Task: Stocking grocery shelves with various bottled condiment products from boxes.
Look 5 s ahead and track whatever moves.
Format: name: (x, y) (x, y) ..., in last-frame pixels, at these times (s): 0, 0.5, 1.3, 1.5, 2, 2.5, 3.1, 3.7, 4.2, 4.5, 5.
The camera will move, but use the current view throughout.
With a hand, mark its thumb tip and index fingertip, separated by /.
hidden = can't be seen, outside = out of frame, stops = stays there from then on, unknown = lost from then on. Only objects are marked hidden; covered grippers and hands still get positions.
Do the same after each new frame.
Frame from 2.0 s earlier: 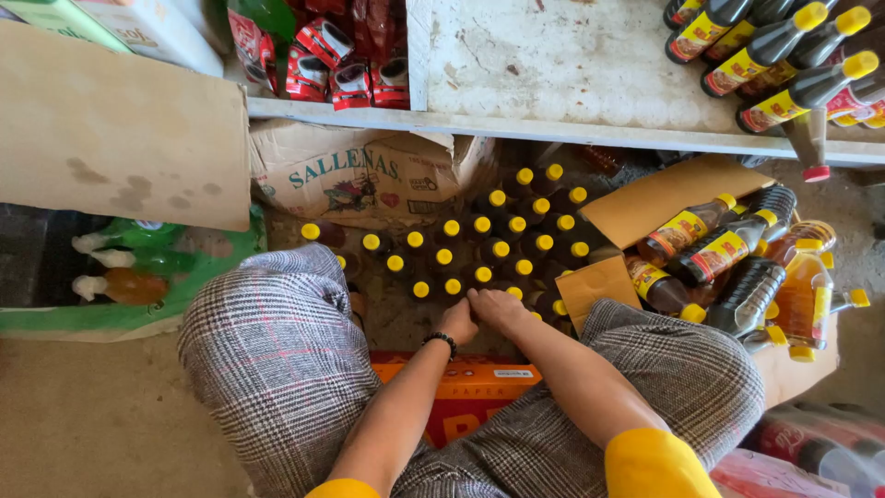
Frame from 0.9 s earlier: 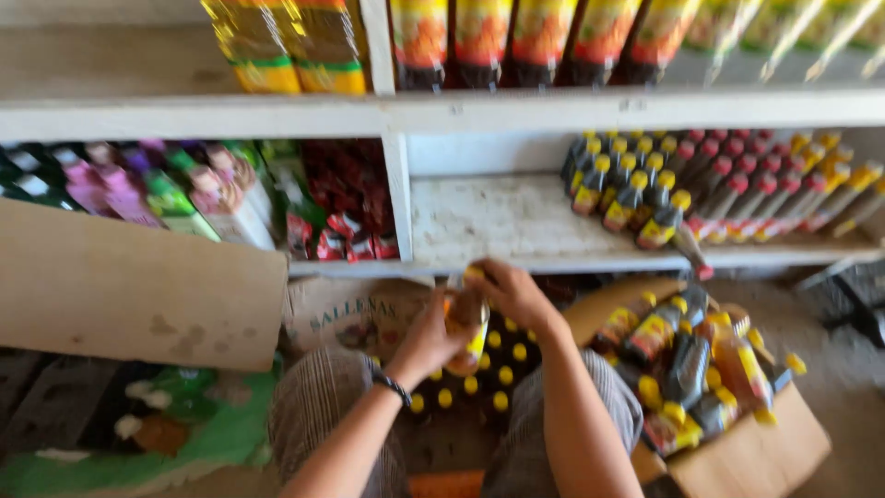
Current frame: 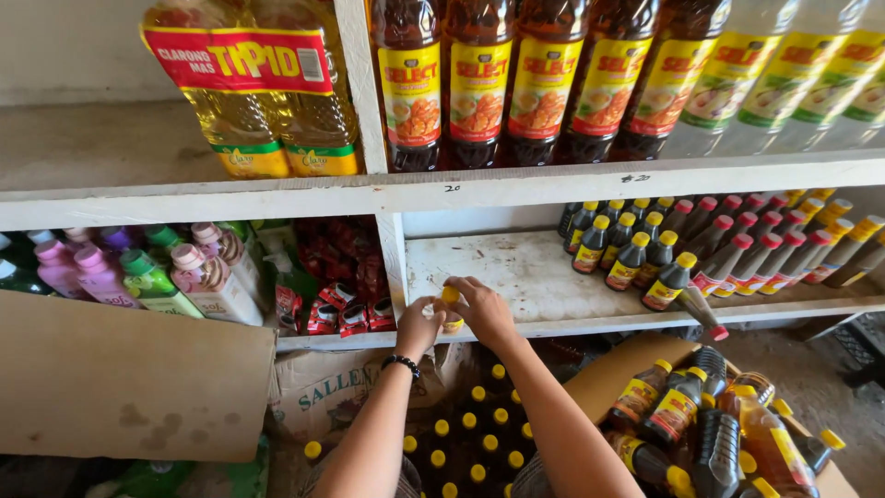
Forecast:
small amber vinegar bottle with yellow cap: (449, 310) (438, 300) (428, 303) (429, 303) (433, 291) (435, 299) (434, 287) hidden hidden hidden (435, 244)
left hand: (443, 313)/(433, 298) (441, 319)/(443, 306) (435, 325)/(415, 303) (431, 320)/(421, 303) (445, 305)/(429, 294) (429, 316)/(432, 314) (422, 299)/(435, 299) (436, 303)/(435, 304) (421, 291)/(421, 291) (424, 288)/(426, 288) (468, 293)/(470, 296)
right hand: (447, 304)/(448, 284) (443, 296)/(437, 277) (433, 301)/(436, 278) (437, 300)/(440, 278) (439, 287)/(440, 270) (449, 316)/(457, 304) (453, 308)/(455, 294) (437, 304)/(435, 302) (423, 296)/(422, 292) (421, 292)/(421, 287) (456, 302)/(455, 292)

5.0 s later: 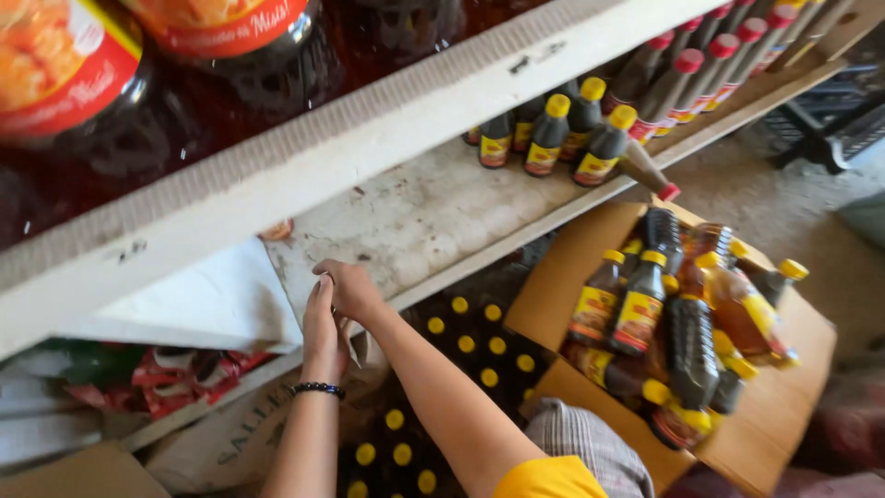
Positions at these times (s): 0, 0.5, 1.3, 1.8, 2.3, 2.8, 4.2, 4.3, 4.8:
small dark soy sauce bottle with yellow cap: hidden hidden (378, 468) (373, 471) (368, 475) (358, 449) (357, 406) (344, 386) (283, 320)
left hand: (323, 279)/(335, 272) (325, 407)/(323, 394) (371, 464)/(368, 449) (382, 481)/(376, 463) (384, 489)/(353, 447) (370, 459)/(343, 439) (346, 409)/(344, 392) (334, 392)/(318, 374) (289, 341)/(248, 320)
right hand: (322, 283)/(318, 268) (386, 378)/(399, 368) (390, 464)/(375, 450) (400, 480)/(384, 461) (367, 458)/(373, 444) (366, 430)/(364, 410) (347, 417)/(352, 390) (340, 403)/(341, 367) (294, 349)/(287, 292)

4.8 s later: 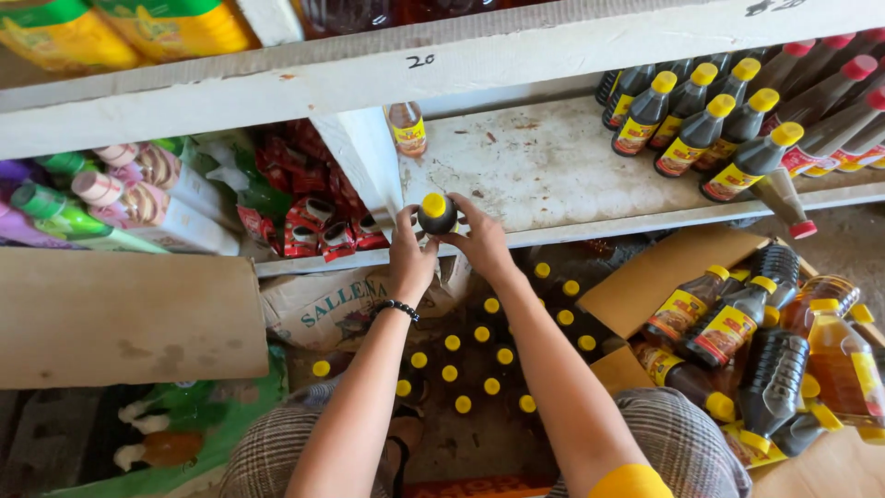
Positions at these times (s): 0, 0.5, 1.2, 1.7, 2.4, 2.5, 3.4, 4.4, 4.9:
small dark soy sauce bottle with yellow cap: (437, 217) (440, 196) (468, 179) (467, 246) (483, 382) (481, 383) hidden (504, 416) (504, 416)
small amber vinegar bottle with yellow cap: (463, 404) (463, 404) (463, 404) (463, 404) (463, 404) (463, 404) hidden (492, 355) (487, 347)
left hand: (435, 236)/(413, 206) (437, 227)/(410, 201) (451, 243)/(430, 228) (444, 296)/(445, 294) (450, 385)/(447, 388) (451, 385)/(448, 389) (472, 379)/(469, 368) (503, 357)/(487, 346) (497, 352)/(477, 336)
right hand: (438, 242)/(449, 195) (434, 229)/(450, 188) (434, 206)/(440, 173) (479, 252)/(485, 223) (509, 388)/(497, 366) (507, 390)/(495, 369) (476, 364)/(473, 358) (499, 292)/(500, 294) (506, 295)/(496, 288)

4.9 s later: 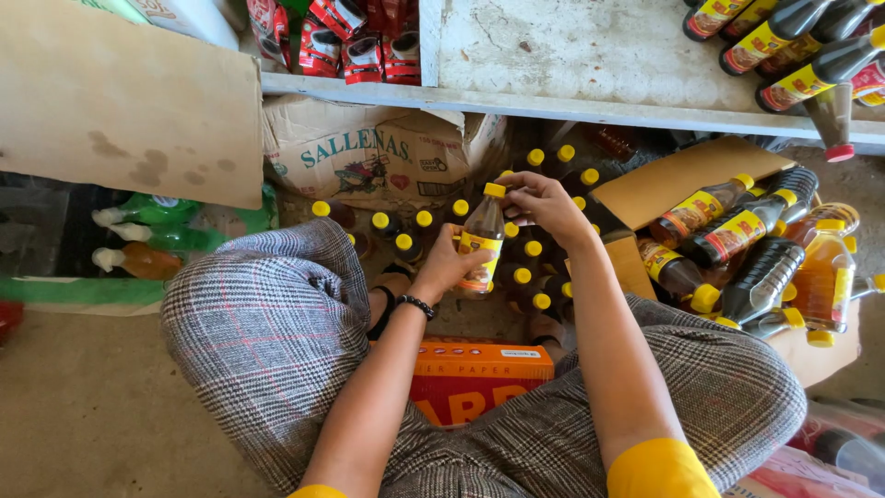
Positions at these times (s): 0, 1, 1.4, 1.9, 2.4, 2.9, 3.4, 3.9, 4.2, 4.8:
small amber vinegar bottle with yellow cap: (481, 243) (488, 95) (473, 39) (465, 50) (462, 41) (462, 24) (461, 3) outside stops
left hand: (490, 251)/(470, 233) (487, 135)/(474, 117) (474, 107)/(461, 74) (435, 83)/(454, 87) (431, 63)/(449, 61) (440, 76)/(446, 78) (435, 116)/(433, 113) (473, 67)/(477, 77) (428, 175)/(424, 173) (419, 256)/(416, 250)
right hand: (512, 193)/(501, 184) (487, 81)/(500, 51) (462, 50)/(476, 21) (452, 85)/(476, 79) (455, 74)/(465, 55) (444, 85)/(440, 82) (428, 109)/(428, 101) (473, 77)/(465, 62) (449, 179)/(451, 174) (455, 257)/(443, 240)

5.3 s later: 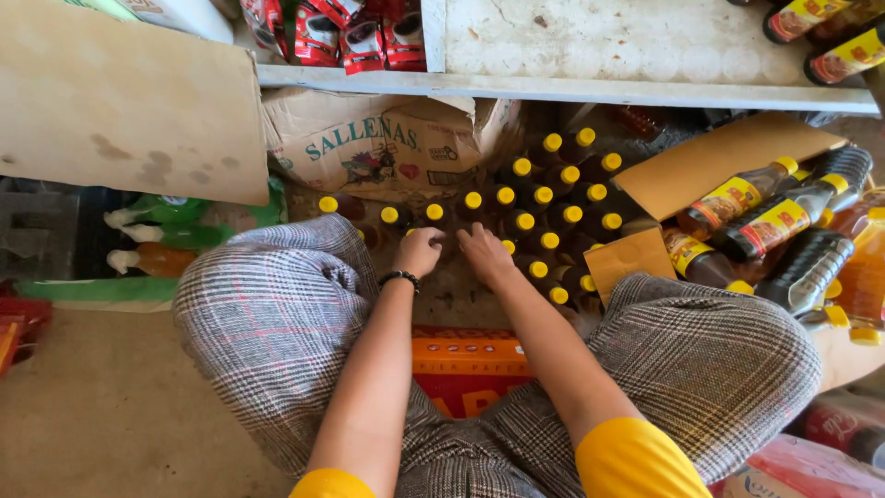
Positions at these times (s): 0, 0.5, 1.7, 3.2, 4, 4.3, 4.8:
small amber vinegar bottle with yellow cap: (471, 248) (476, 256) (482, 233) (465, 5) (452, 21) (466, 42) (465, 30)
left hand: (439, 245)/(443, 234) (460, 268)/(467, 226) (479, 239)/(474, 225) (467, 63)/(455, 39) (461, 88)/(445, 51) (468, 80)/(457, 58) (444, 69)/(462, 59)
right hand: (470, 252)/(462, 238) (490, 217)/(488, 208) (483, 220)/(485, 208) (470, 77)/(484, 20) (455, 73)/(489, 32) (465, 89)/(493, 60) (468, 71)/(481, 46)

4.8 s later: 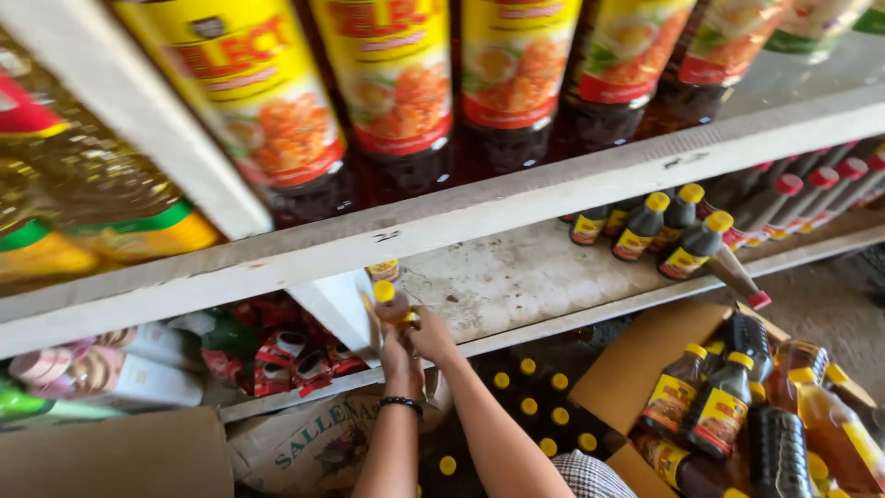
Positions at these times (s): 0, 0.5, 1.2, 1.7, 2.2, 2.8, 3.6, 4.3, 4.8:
small amber vinegar bottle with yellow cap: (394, 307) (387, 289) (382, 282) (375, 271) stops
left hand: (389, 326)/(402, 314) (390, 313)/(399, 302) (387, 304)/(393, 295) (385, 367)/(378, 359) (364, 481)/(363, 489) (398, 494)/(394, 471) outside/(403, 466) outside/(370, 488) (342, 489)/(343, 485)
right hand: (406, 328)/(412, 305) (405, 324)/(406, 295) (400, 321)/(397, 285) (404, 372)/(396, 356) (404, 464)/(390, 451) (410, 489)/(391, 459) (414, 471)/(428, 456) (426, 494)/(438, 475) outside/(447, 482)

